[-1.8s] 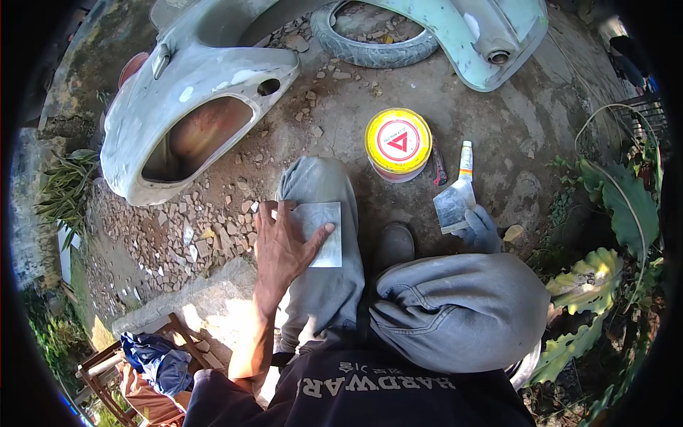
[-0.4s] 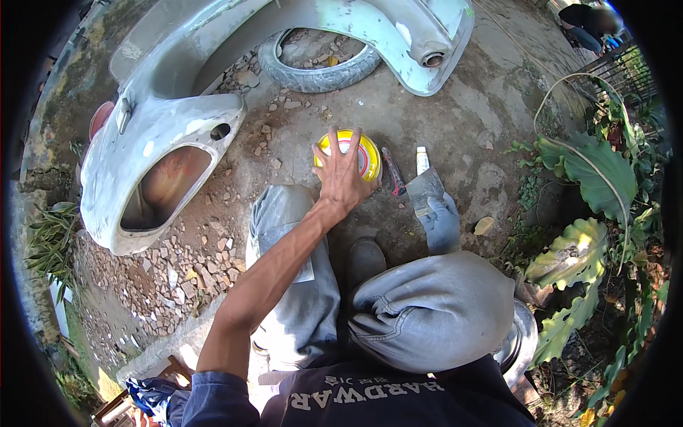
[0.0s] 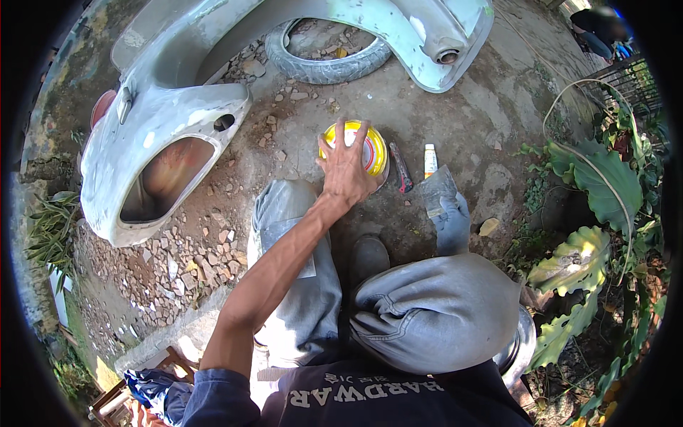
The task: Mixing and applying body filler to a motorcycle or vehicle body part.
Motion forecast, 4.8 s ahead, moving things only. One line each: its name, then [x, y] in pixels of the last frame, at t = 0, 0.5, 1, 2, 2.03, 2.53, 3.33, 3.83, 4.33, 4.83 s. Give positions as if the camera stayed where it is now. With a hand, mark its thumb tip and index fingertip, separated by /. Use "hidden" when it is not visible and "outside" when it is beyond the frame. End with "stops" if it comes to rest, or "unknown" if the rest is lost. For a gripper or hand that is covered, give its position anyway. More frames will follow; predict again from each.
yellow round can lid with red triangle logo: [354, 149] [355, 158] [355, 156] [341, 150] [338, 151] [337, 149] [331, 148] [327, 148] [323, 150] [322, 151]
smaller metal putty scraper: [438, 191] [435, 199] [436, 180] [512, 29] [464, 54] [430, 135] hidden hidden [365, 148] [370, 147]
left hand: [378, 183]/[369, 127] [376, 192]/[373, 136] [388, 183]/[346, 127] [369, 167]/[336, 122] [367, 165]/[337, 122] [361, 162]/[336, 119] [347, 161]/[332, 118] [343, 160]/[328, 118] [340, 160]/[325, 121] [330, 159]/[321, 118]
right hand: [443, 198]/[446, 188] [442, 203]/[442, 194] [443, 192]/[434, 181] [485, 30]/[484, 28] [480, 43]/[479, 40] [443, 136]/[444, 125] [345, 154]/[344, 153] [350, 155]/[350, 150] [373, 144]/[373, 142] [339, 156]/[339, 159]

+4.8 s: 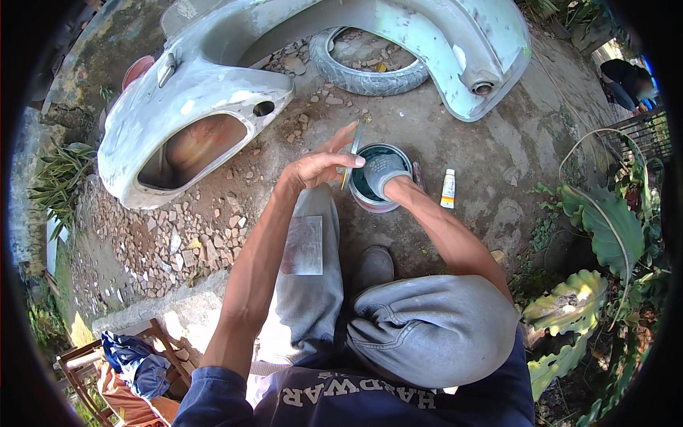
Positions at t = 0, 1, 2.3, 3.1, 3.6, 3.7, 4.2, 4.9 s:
yellow round can lid with red triangle logo: [351, 156] [350, 155] [376, 173] [365, 167] stops
wide metal scraper blade: [303, 246] [303, 246] [303, 246] [303, 246] [253, 229] [266, 210] [308, 222] [395, 155]
smaller metal putty scraper: [395, 161] [405, 159] [499, 149] [486, 176] [487, 168] [487, 163] [478, 139] [432, 129]
left hand: [358, 164]/[354, 126] [360, 165]/[354, 127] [417, 165]/[397, 134] [235, 223]/[233, 226] [264, 237]/[256, 223] [250, 238]/[250, 223] [286, 225]/[272, 219] [370, 134]/[370, 133]
right hand: [363, 166]/[362, 168] [417, 155]/[413, 147] [508, 168]/[505, 152] [496, 190]/[493, 176] [495, 183]/[490, 171] [495, 177]/[490, 165] [477, 154]/[470, 145] [448, 150]/[443, 138]

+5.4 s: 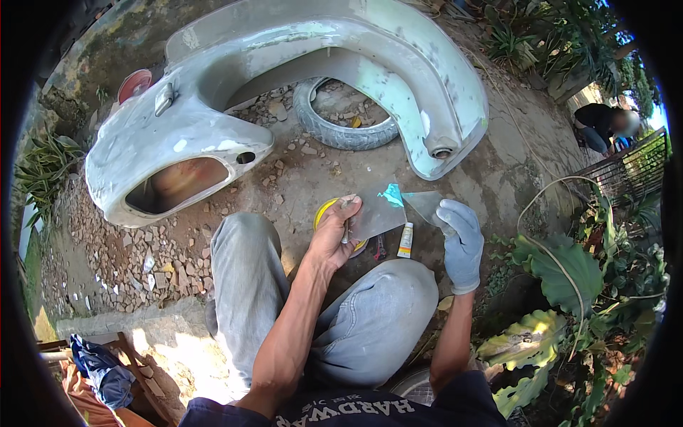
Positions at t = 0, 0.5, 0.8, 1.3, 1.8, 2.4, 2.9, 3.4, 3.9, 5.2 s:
wide metal scraper blade: [376, 212] [372, 211] [356, 210] [358, 205] [289, 179] [289, 178] [334, 194] [384, 213] [409, 236] [377, 241]
smaller metal putty scraper: [425, 206] [397, 219] [394, 225] [379, 228] [359, 208] [327, 212] stops
white and yellow hardener tube: [406, 242] [406, 242] [406, 242] [406, 242] [406, 242] [409, 236] [410, 248] [391, 280] [380, 290] [400, 256]
small white tube cap: [409, 225] hidden hidden hidden hidden [412, 225] [412, 235] [397, 258] [374, 273] hidden
left hand: [357, 199]/[359, 197] [354, 196]/[357, 190] [339, 197]/[341, 192] [335, 192]/[337, 191] [270, 193]/[272, 181] [277, 202]/[275, 191] [333, 219]/[328, 199] [377, 235]/[376, 221] [386, 250]/[380, 240] [353, 256]/[354, 245]
right hand: [447, 227]/[442, 213] [402, 222]/[400, 216] [420, 240]/[415, 237] [390, 240]/[390, 225] [372, 219]/[384, 204] [407, 235]/[419, 237] [410, 253]/[415, 254] [392, 285]/[386, 276] [387, 287]/[373, 283] [398, 258]/[403, 258]

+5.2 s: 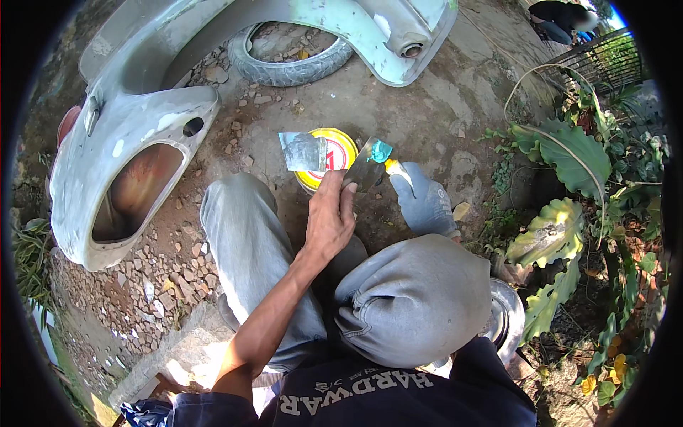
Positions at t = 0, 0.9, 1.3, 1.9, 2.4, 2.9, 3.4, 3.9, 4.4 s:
wide metal scraper blade: [368, 164] [367, 167] [373, 169] [374, 170] [370, 173] [374, 175] [375, 176] [379, 181] [387, 187]
white and yellow hardener tube: [400, 173] [402, 172] [409, 172] [405, 177] [400, 176] [402, 179] [404, 179] [406, 186] [417, 190]
small white tube cap: hidden hidden [353, 217] [351, 219] [350, 220] [354, 221] [356, 223] [362, 226] [370, 233]
left hand: [348, 190]/[345, 176] [350, 188]/[347, 177] [358, 188]/[353, 177] [358, 190]/[355, 175] [356, 190]/[350, 179] [359, 192]/[353, 184] [358, 193]/[352, 184] [364, 198]/[358, 187] [372, 204]/[367, 196]
right hand: [398, 175]/[403, 174] [397, 169]/[404, 180] [400, 171]/[408, 177] [403, 181]/[407, 177] [401, 179]/[408, 179] [403, 182]/[409, 183] [405, 183]/[411, 185] [406, 188]/[414, 191] [417, 191]/[423, 195]

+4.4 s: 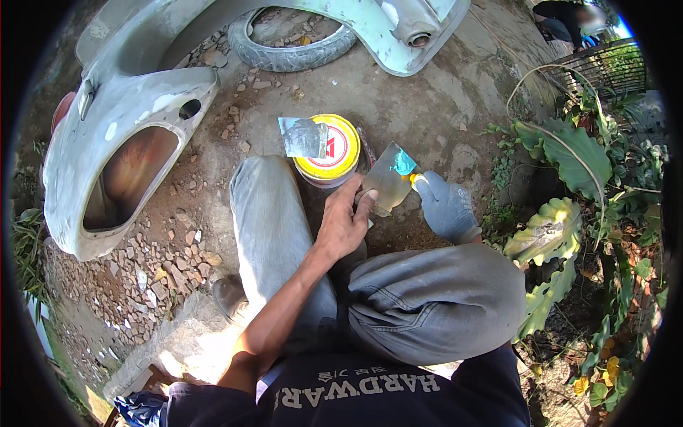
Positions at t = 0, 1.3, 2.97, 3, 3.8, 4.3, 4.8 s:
white and yellow hardener tube: [419, 181] [420, 185] [424, 187] [423, 186] [421, 187] [424, 196] [422, 195]
right hand: [419, 182]/[425, 187] [419, 185]/[423, 194] [421, 186]/[424, 195] [422, 185]/[423, 195] [419, 186]/[421, 201] [422, 201]/[419, 189] [424, 199]/[421, 189]

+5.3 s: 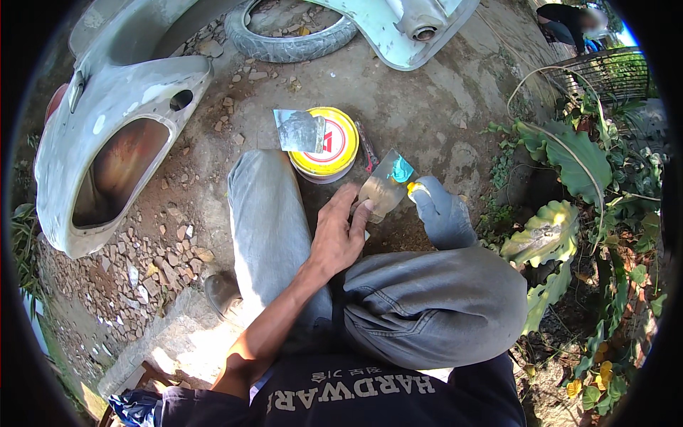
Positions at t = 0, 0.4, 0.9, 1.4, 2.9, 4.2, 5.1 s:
wide metal scraper blade: [387, 184] [388, 186] [387, 187] [391, 189] [376, 141] [396, 134] [366, 120]
white and yellow hardener tube: [417, 191] [416, 192] [419, 193] [424, 197] [397, 206] [381, 187] [390, 210]
small white tube cap: [367, 235] [368, 238] [366, 241] [369, 245] [373, 192] [371, 177] [382, 187]
left hand: [369, 203]/[363, 195] [372, 206]/[367, 198] [370, 207]/[365, 199] [373, 211]/[368, 201] [367, 159]/[364, 151] [377, 154]/[371, 150] [350, 138]/[350, 134]
right hand: [418, 192]/[417, 188] [416, 192]/[413, 191] [417, 193]/[410, 197] [421, 196]/[411, 202] [391, 219]/[394, 193] [382, 194]/[385, 188] [392, 196]/[381, 199]

